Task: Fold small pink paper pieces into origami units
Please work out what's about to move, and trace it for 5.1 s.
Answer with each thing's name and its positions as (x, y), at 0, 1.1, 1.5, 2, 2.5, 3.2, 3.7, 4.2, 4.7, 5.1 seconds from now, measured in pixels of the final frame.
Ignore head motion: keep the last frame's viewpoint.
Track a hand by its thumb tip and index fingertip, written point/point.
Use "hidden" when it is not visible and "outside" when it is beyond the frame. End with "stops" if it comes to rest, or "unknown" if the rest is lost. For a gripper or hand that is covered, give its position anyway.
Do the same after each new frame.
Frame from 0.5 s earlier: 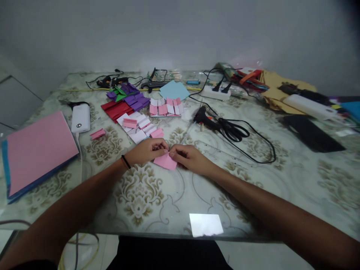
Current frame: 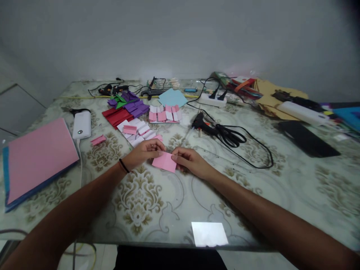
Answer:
small pink paper piece: (165, 161) (166, 159) (165, 159) (162, 162) (170, 156) (166, 156) (168, 152) (169, 148) stops
left hand: (165, 154)/(164, 152) (163, 156)/(162, 150) (161, 152)/(160, 149) (158, 150)/(161, 153) (167, 164)/(171, 147) (168, 164)/(169, 153) (167, 159)/(169, 152) (169, 154)/(169, 146) (163, 144)/(167, 146) (160, 140)/(161, 156)
right hand: (170, 157)/(172, 162) (174, 152)/(175, 158) (175, 151)/(175, 160) (169, 159)/(171, 165) (176, 149)/(177, 157) (168, 168)/(168, 155) (170, 164)/(168, 152) (175, 154)/(169, 143) (173, 160)/(167, 152) (178, 155)/(171, 161)

